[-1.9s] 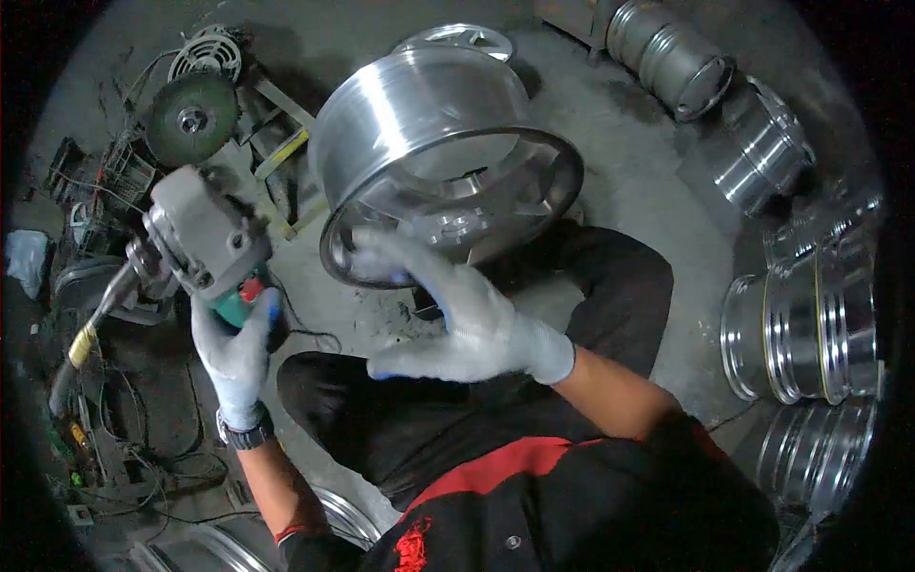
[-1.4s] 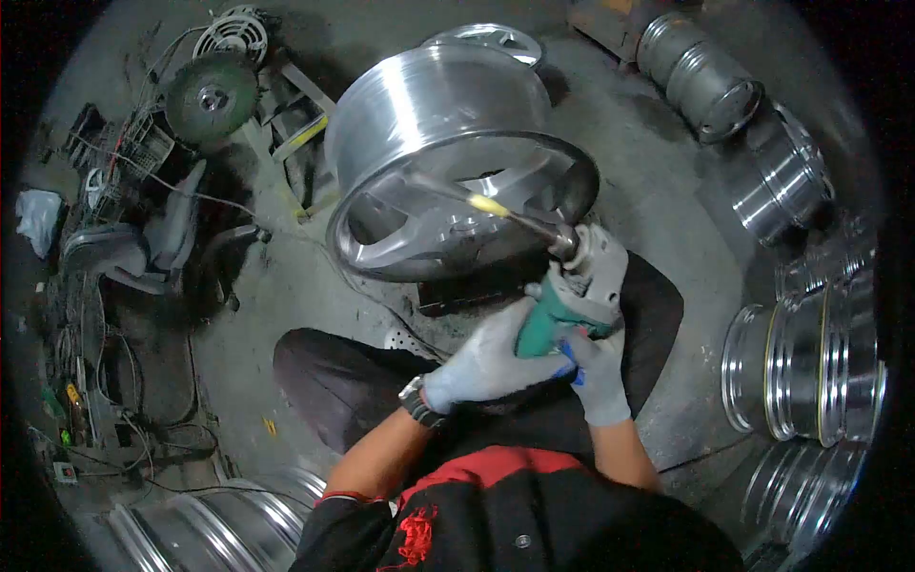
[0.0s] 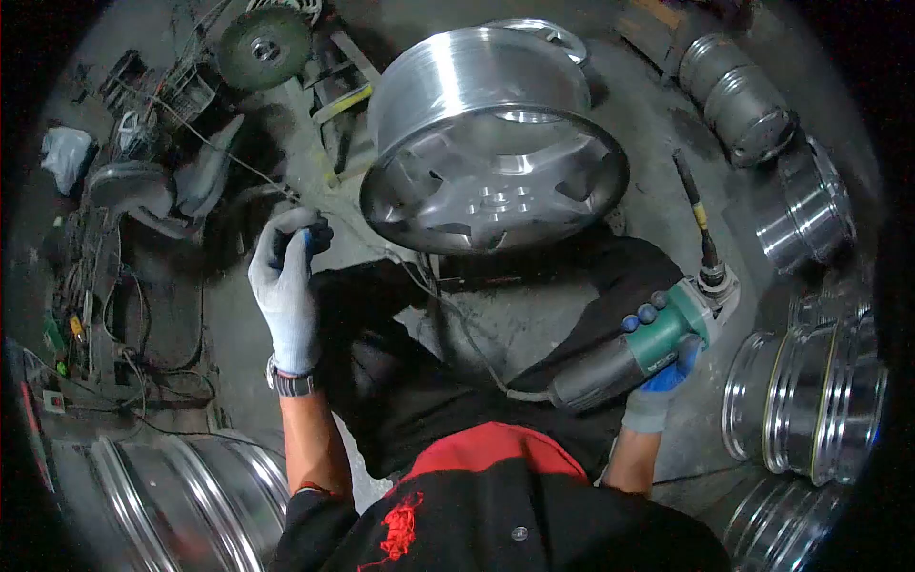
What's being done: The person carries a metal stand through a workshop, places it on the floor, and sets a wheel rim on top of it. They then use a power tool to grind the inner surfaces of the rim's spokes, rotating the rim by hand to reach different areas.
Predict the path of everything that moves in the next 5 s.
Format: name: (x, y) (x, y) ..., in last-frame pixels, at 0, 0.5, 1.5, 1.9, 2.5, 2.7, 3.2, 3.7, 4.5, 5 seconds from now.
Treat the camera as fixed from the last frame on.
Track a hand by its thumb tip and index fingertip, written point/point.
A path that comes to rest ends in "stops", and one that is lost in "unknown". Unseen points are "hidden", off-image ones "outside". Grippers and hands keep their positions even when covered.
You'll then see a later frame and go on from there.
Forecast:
green angle grinder with long sanding bit: (662, 329) (656, 343) (647, 313) (629, 295) (635, 258) (641, 252) (645, 253) (649, 250) (635, 253) (611, 259)
left hand: (303, 227)/(311, 214) (322, 211)/(330, 201) (431, 216)/(433, 198) (582, 365)/(578, 307) (644, 243)/(638, 237) (653, 238)/(647, 237) (654, 240)/(646, 230) (656, 235)/(646, 233) (638, 252)/(636, 228) (614, 259)/(610, 252)
right hand: (696, 342)/(670, 288) (698, 350)/(671, 290) (672, 323)/(648, 273) (661, 282)/(618, 262) (653, 268)/(635, 245) (666, 252)/(643, 234) (666, 252)/(652, 231) (673, 249)/(650, 228) (668, 262)/(638, 229) (634, 256)/(603, 238)

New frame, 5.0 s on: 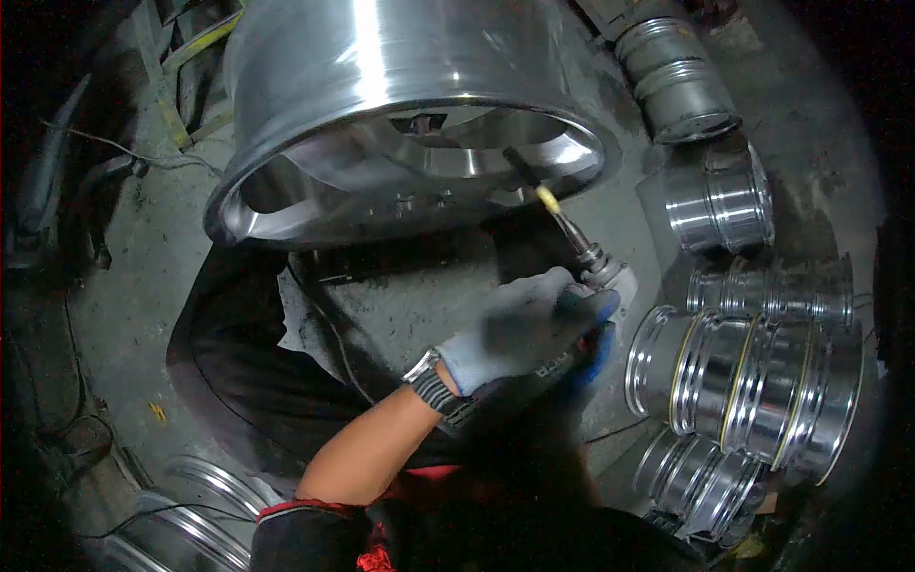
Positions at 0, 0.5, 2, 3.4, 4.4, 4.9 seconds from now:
green angle grinder with long sanding bit: (579, 315) (611, 315) (604, 316) (561, 324) (524, 380) (482, 396)
left hand: (579, 310)/(572, 297) (608, 312)/(608, 281) (607, 317)/(592, 295) (562, 317)/(560, 295) (514, 430)/(525, 337) (446, 368)/(467, 358)
right hand: (608, 318)/(579, 298) (645, 318)/(616, 282) (638, 321)/(605, 282) (601, 327)/(559, 276) (476, 435)/(508, 361) (492, 432)/(496, 344)

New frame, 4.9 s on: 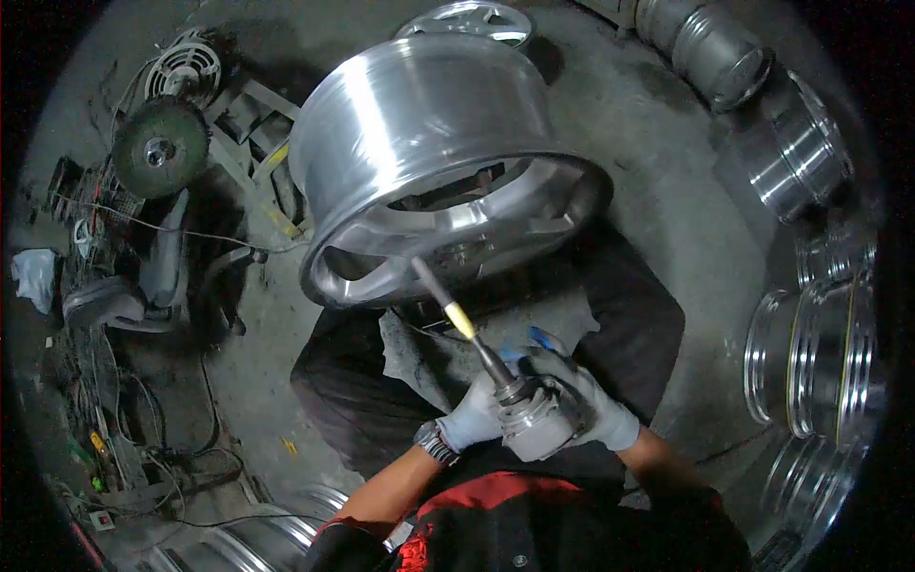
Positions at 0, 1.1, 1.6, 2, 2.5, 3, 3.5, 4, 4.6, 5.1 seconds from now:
green angle grinder with long sanding bit: (532, 408) (523, 341) (517, 357) (575, 335) (548, 348) (520, 335) (505, 339) (517, 332) stops
left hand: (505, 385)/(528, 376) (513, 336)/(514, 314) (511, 361)/(491, 324) (461, 414)/(451, 410) (460, 373)/(470, 349) (519, 339)/(519, 315) (503, 345)/(504, 315) (513, 337)/(513, 310) stops
right hand: (535, 439)/(526, 356) (525, 349)/(533, 307) (521, 369)/(525, 323) (547, 349)/(566, 298) (519, 368)/(542, 308) (525, 337)/(530, 303) (516, 337)/(519, 302) (518, 340)/(526, 303) (523, 338)/(533, 297) (520, 339)/(525, 301)

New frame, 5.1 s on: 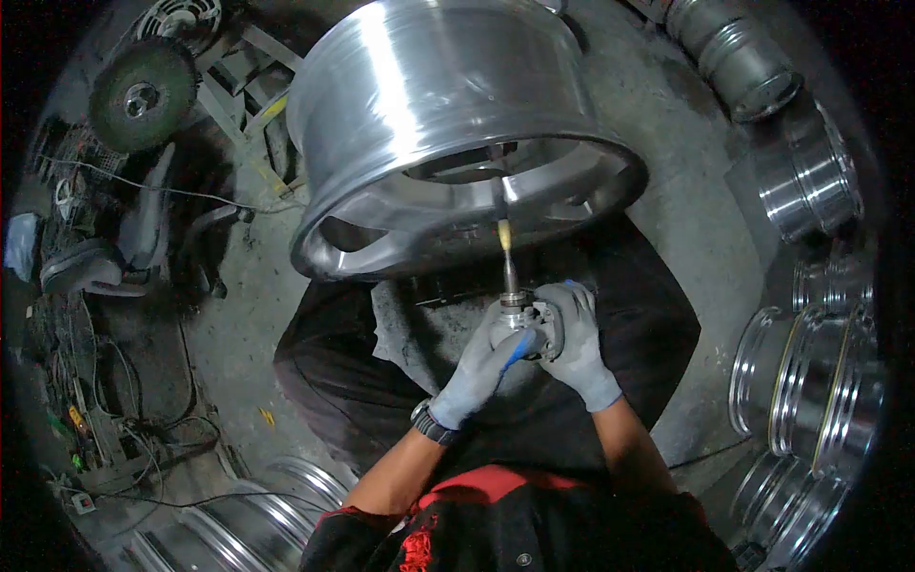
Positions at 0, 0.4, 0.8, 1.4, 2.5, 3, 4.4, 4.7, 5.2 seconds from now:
green angle grinder with long sanding bit: (526, 327) (524, 326) (532, 326) (522, 330) (507, 335) (494, 339) (489, 381) (481, 391) (480, 390)
left hand: (526, 331)/(525, 302) (525, 330)/(524, 302) (531, 328)/(532, 301) (526, 328)/(521, 302) (508, 334)/(510, 311) (485, 339)/(500, 325) (372, 330)/(367, 300) (307, 243)/(291, 220) (302, 255)/(295, 226)
right hand: (529, 331)/(540, 292) (529, 329)/(541, 290) (534, 331)/(546, 291) (526, 334)/(539, 288) (514, 338)/(527, 291) (501, 348)/(512, 299) (474, 402)/(515, 345) stops

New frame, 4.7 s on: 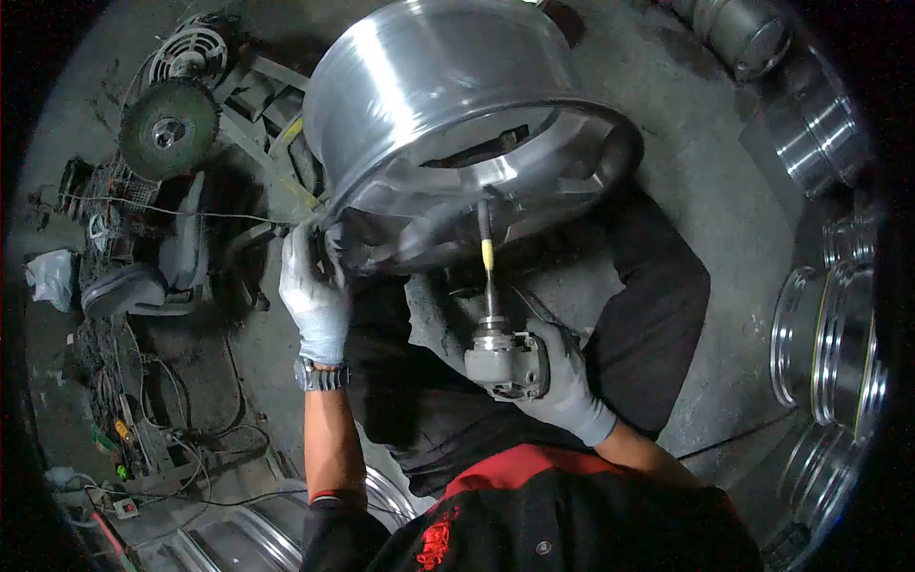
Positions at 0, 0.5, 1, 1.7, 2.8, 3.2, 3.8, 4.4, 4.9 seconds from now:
green angle grinder with long sanding bit: (503, 362) (502, 360) (514, 360) (516, 360) (650, 307) (673, 295) (673, 285) (631, 292) (611, 294)
large silver five-spoke wheel rim: (465, 134) (467, 136) (457, 138) (463, 139) (437, 139) (437, 139) (444, 144) (450, 144) (457, 144)
left hand: (330, 236)/(314, 217) (327, 247)/(318, 222) (327, 220)/(316, 204) (326, 240)/(313, 228) (612, 380)/(592, 344) (319, 217)/(269, 199) (327, 226)/(321, 213) (333, 219)/(326, 204) (338, 221)/(325, 204)
right hand: (500, 380)/(527, 319) (502, 376)/(525, 316) (497, 385)/(528, 320) (504, 373)/(539, 318) (700, 286)/(663, 259) (714, 253)/(681, 237) (708, 244)/(678, 229) (673, 254)/(636, 244) (657, 261)/(623, 249)

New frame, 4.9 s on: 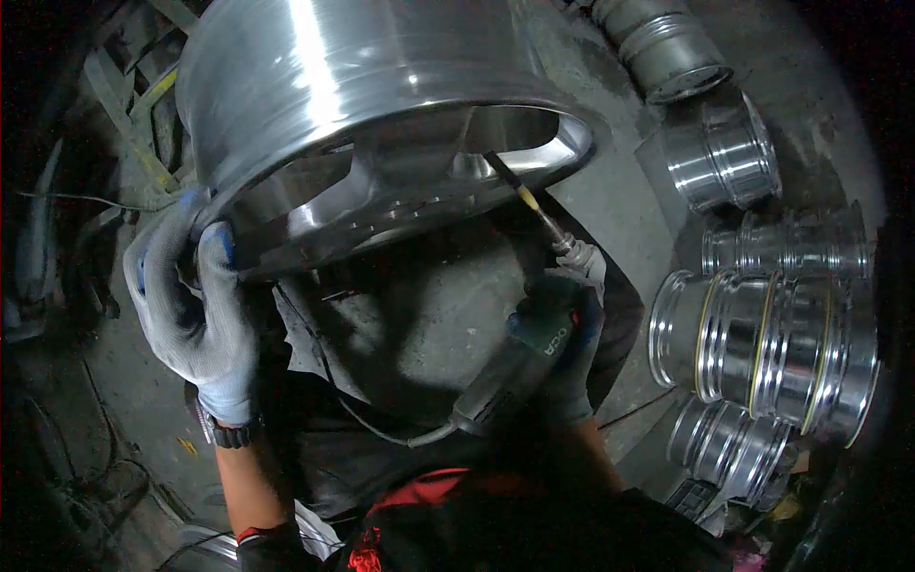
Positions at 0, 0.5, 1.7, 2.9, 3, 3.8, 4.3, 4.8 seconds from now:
green angle grinder with long sanding bit: (543, 317) (538, 322) (549, 320) (534, 314) (530, 317) (534, 315) (529, 309) (573, 300)
left hand: (216, 231)/(197, 201) (207, 233)/(194, 198) (531, 371)/(527, 288) (517, 382)/(500, 299) (516, 382)/(496, 299) (527, 378)/(512, 298) (526, 367)/(504, 294) (564, 360)/(548, 285)
right hand: (598, 287)/(557, 270) (594, 285)/(553, 270) (594, 284)/(558, 268) (565, 294)/(524, 278) (570, 296)/(528, 278) (569, 297)/(527, 280) (547, 292)/(514, 281) (602, 283)/(573, 265)

